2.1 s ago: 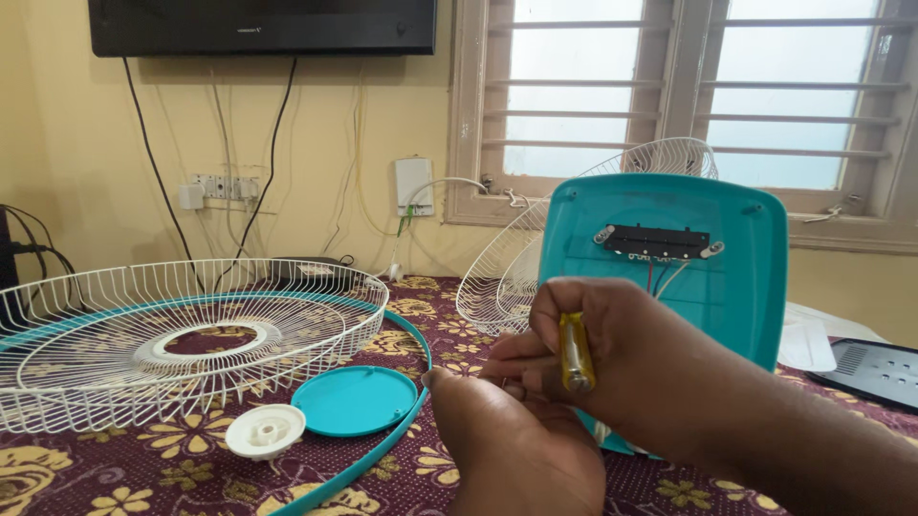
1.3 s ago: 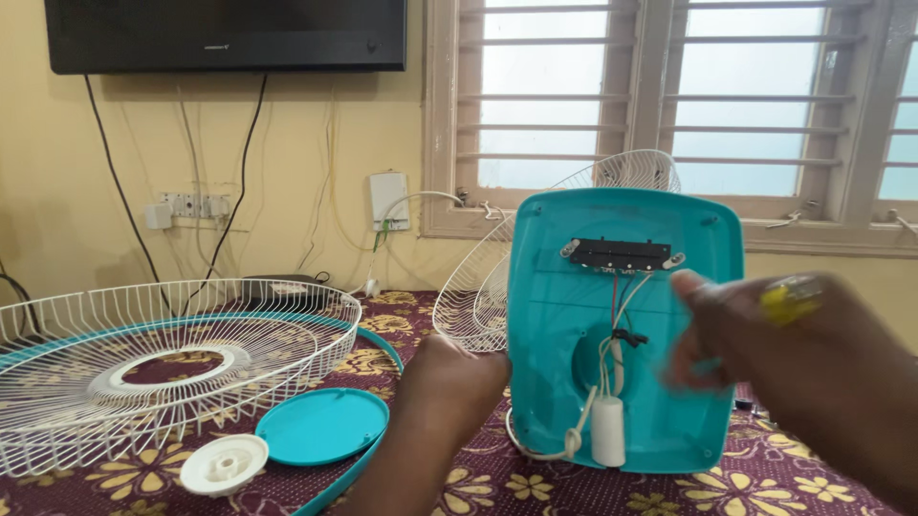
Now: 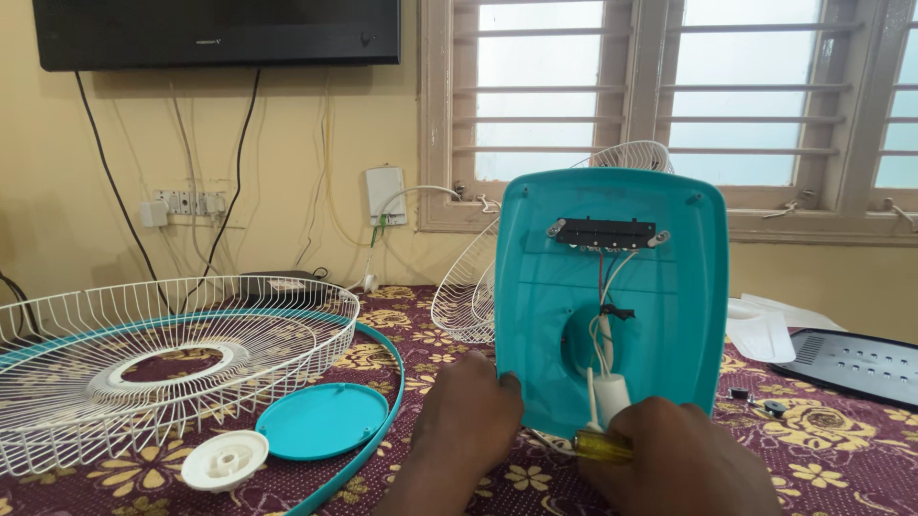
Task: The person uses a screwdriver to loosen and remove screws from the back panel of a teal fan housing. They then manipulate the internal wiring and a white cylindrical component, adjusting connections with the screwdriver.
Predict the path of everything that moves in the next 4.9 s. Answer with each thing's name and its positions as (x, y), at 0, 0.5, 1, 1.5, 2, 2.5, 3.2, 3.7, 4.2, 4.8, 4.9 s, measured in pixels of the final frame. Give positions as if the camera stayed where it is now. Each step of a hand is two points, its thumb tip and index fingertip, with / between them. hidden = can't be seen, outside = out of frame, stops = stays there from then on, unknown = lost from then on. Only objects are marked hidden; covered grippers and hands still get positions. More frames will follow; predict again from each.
yellow-handled screwdriver: (602, 447) (643, 443) (634, 432) (704, 388) (782, 385) (750, 395) (709, 406) (712, 378) (723, 381) stops
white cylindrical capacitor: (612, 400) (612, 400) (612, 400) (612, 400) (616, 405) (615, 384) (637, 383) (620, 353) stops
knotted white power cord: (592, 424) (616, 425) (602, 409) (615, 427) (624, 429) (608, 413) (613, 427) (604, 415) stops
left hand: (507, 377)/(489, 396) (504, 379)/(489, 403) (510, 384)/(485, 400) (527, 370)/(506, 386) (620, 439)/(560, 417) (623, 417)/(616, 409) (605, 414)/(613, 414) (616, 337)/(608, 376) (614, 330)/(611, 370) (618, 327)/(579, 377) (592, 309)/(558, 369)
right hand: (589, 470)/(615, 455) (628, 470)/(647, 457) (606, 443)/(618, 438) (683, 396)/(676, 390) (748, 337)/(720, 359) (687, 375)/(701, 386) (641, 421)/(679, 382) (639, 392)/(684, 353) stops

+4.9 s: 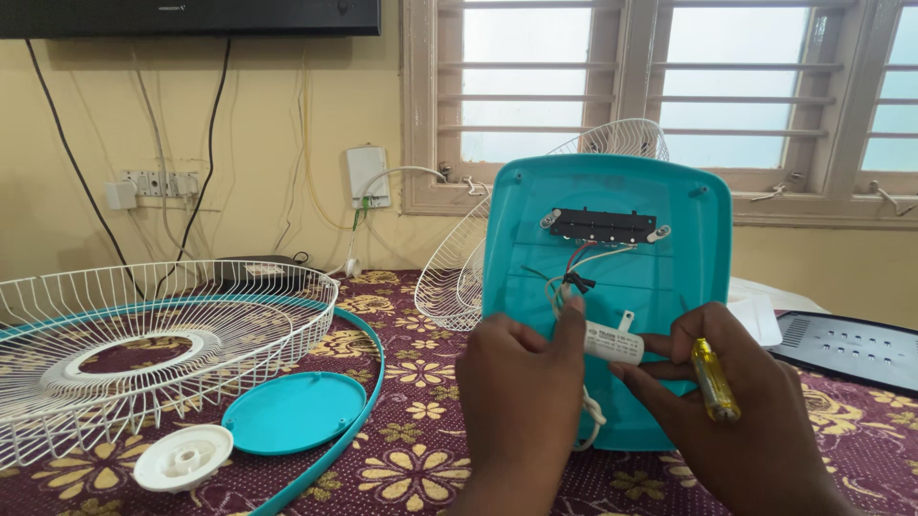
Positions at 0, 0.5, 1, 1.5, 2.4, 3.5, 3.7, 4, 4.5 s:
yellow-handled screwdriver: (710, 374) (711, 373) (713, 375) (718, 373) (721, 375) (714, 429) (720, 431) (737, 422) (784, 363)
left hand: (582, 299)/(546, 362) (617, 349)/(623, 383) (611, 340)/(635, 364) (523, 360)/(613, 372) (590, 331)/(612, 335) (589, 331)/(628, 346) (589, 327)/(627, 341) (597, 317)/(624, 334) (608, 322)/(626, 341)
right hand: (632, 377)/(678, 350) (641, 379)/(685, 357) (640, 377)/(691, 361) (647, 379)/(691, 355) (642, 372)/(689, 355) (639, 436)/(685, 412) (646, 437)/(689, 415) (648, 416)/(702, 401) (692, 343)/(747, 333)

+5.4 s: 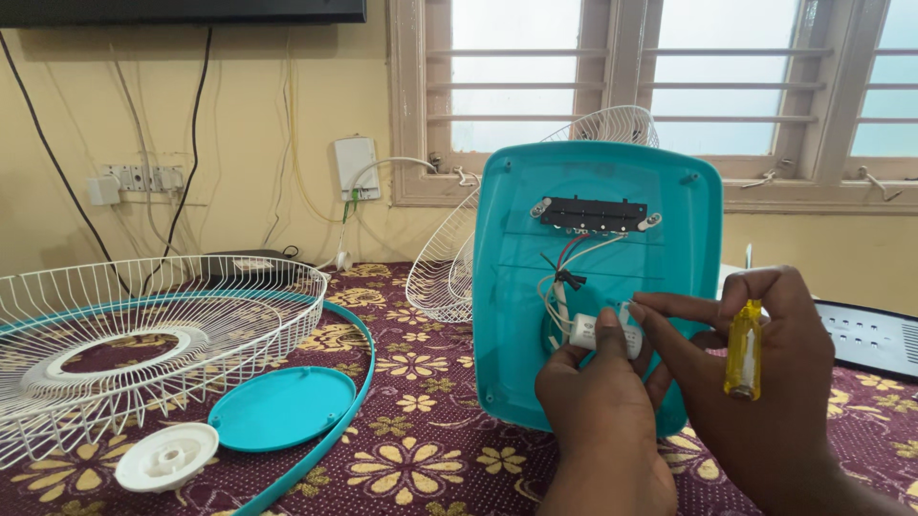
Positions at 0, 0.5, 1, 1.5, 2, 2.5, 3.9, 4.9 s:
yellow-handled screwdriver: (746, 341) (739, 341) (739, 343) (733, 345) (730, 343) (729, 340) (687, 307) (691, 318)
right hand: (654, 317)/(714, 302) (651, 315)/(707, 304) (647, 316)/(708, 308) (644, 322)/(702, 317) (644, 314)/(699, 309) (643, 312)/(702, 305) (618, 309)/(667, 295) (623, 311)/(675, 294)

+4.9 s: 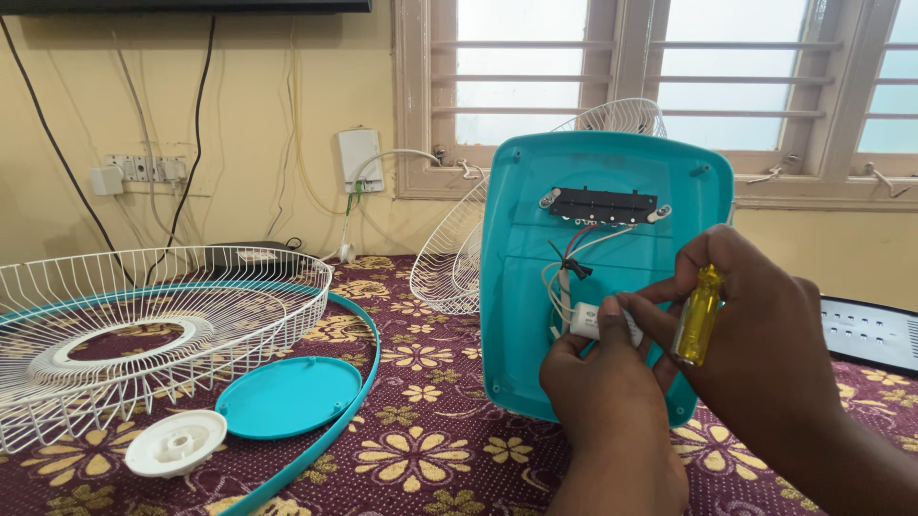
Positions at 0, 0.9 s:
yellow-handled screwdriver: (699, 312) (784, 362)
right hand: (629, 305)/(682, 289) (763, 316)/(747, 295)

